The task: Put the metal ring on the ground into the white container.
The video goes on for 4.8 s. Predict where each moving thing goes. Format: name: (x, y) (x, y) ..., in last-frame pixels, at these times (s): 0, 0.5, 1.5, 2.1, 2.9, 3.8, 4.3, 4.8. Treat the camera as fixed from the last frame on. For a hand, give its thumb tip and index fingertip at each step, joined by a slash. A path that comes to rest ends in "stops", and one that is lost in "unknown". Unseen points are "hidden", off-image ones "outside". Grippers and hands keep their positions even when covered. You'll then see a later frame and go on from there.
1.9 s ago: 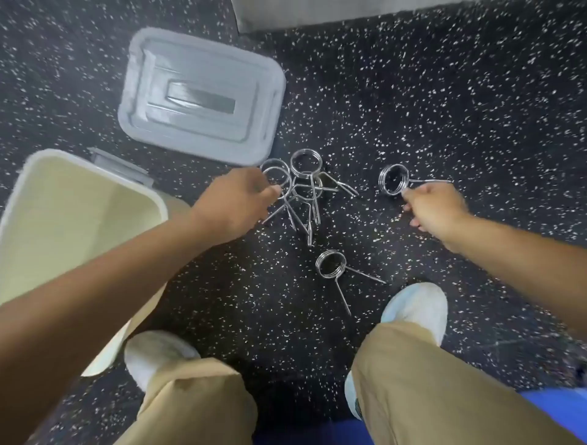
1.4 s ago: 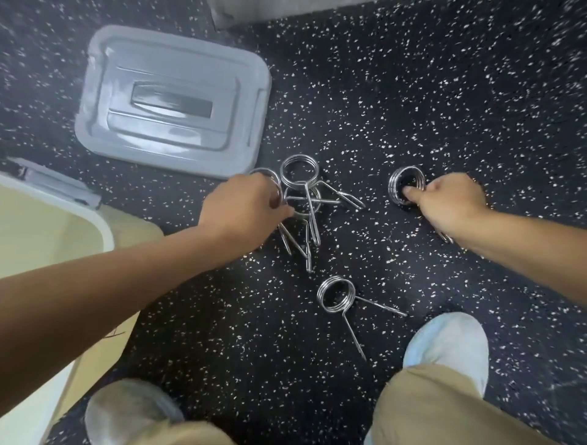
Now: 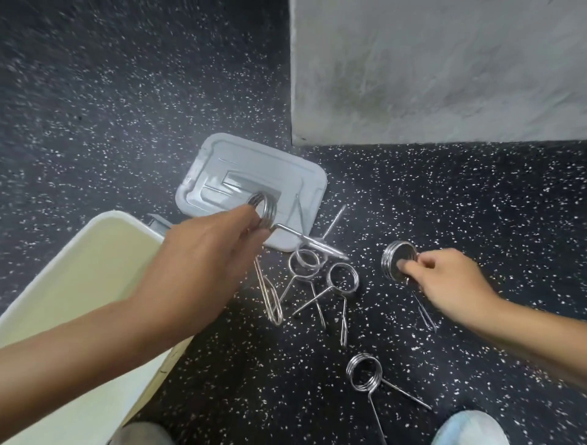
metal spring collar ring: (266, 223) (108, 298) (109, 354) stops
metal spring collar ring: (404, 269) (340, 274) (154, 258) (96, 295) (160, 289) stops
metal spring collar ring: (341, 285) (341, 285) (341, 285) (341, 285) (341, 285) (341, 285) (342, 295) (345, 297)
left hand: (267, 229)/(253, 242) (99, 303)/(116, 298) (134, 352)/(130, 342) (79, 371)/(123, 374) (51, 351)/(73, 347) (210, 275)/(225, 279) (306, 281)/(315, 273) (319, 282)/(309, 289)
right hand: (401, 260)/(423, 288) (334, 265)/(361, 292) (134, 249)/(147, 293) (96, 285)/(103, 315) (169, 297)/(170, 301) (352, 245)/(369, 272) (327, 287)/(330, 282) (329, 283)/(334, 288)

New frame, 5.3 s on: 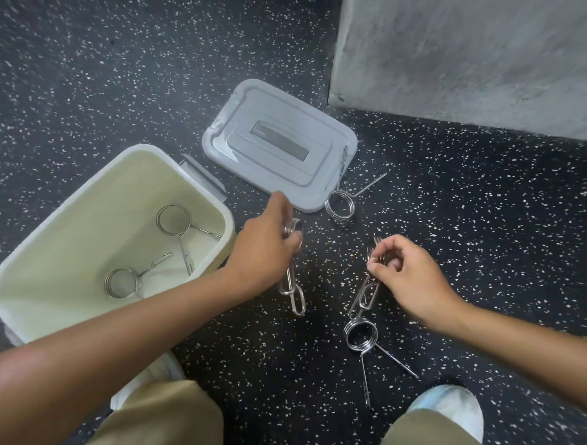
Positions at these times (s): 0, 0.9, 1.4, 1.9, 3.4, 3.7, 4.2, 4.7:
metal spring collar ring: (292, 248) (103, 243) (125, 272) (136, 281) hidden hidden hidden (130, 272)
metal spring collar ring: (376, 266) (308, 239) (264, 231) (173, 201) (185, 215) stops
left hand: (295, 230)/(290, 220) (97, 263)/(97, 216) (108, 278)/(107, 260) (130, 282)/(145, 247) (126, 280)/(157, 269) (128, 266)/(144, 264) (239, 225)/(248, 227) (350, 306)/(346, 301)
right hand: (370, 263)/(374, 258) (313, 229)/(300, 211) (267, 214)/(250, 198) (163, 173)/(142, 166) (173, 186)/(166, 184) (302, 167)/(289, 169) (360, 190)/(361, 190) (343, 195)/(349, 189)

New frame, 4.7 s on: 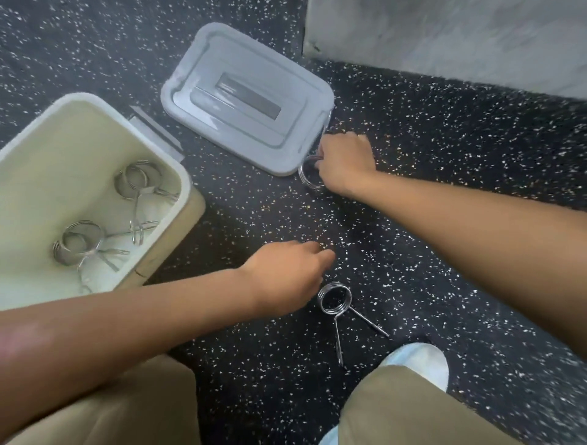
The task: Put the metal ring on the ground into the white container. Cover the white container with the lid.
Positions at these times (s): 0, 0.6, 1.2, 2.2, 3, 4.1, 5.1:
metal spring collar ring: (315, 169) (337, 197) (325, 197) (87, 74) (89, 178) (115, 191) (115, 191)
metal spring collar ring: (338, 305) (334, 303) (282, 273) outside (74, 245) (37, 241) (37, 241)
left hand: (320, 271)/(317, 266) (317, 281)/(309, 283) (265, 250)/(248, 263) outside (37, 243)/(56, 219) (49, 208)/(42, 206) (74, 195)/(70, 198)
right hand: (317, 157)/(324, 150) (350, 184)/(354, 188) (335, 184)/(350, 194) (116, 69)/(141, 112) (103, 173)/(124, 195) (108, 140)/(121, 157) (241, 89)/(259, 71)

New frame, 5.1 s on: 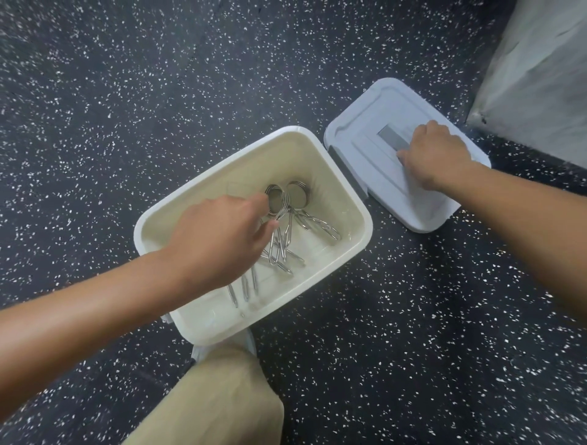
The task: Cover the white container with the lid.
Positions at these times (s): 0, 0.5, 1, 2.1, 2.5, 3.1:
gray plastic lid with handle: (405, 151) (418, 155) (384, 147) (255, 230) (241, 226) (253, 229)
left hand: (278, 215)/(263, 212) (275, 205)/(259, 202) (249, 131)/(236, 151) (173, 234)/(155, 185) (172, 254)/(126, 208) (183, 265)/(163, 267)
right hand: (405, 144)/(425, 131) (427, 149)/(449, 141) (416, 159)/(438, 146) (246, 235)/(248, 228) (295, 192)/(287, 170) (322, 171)/(335, 186)

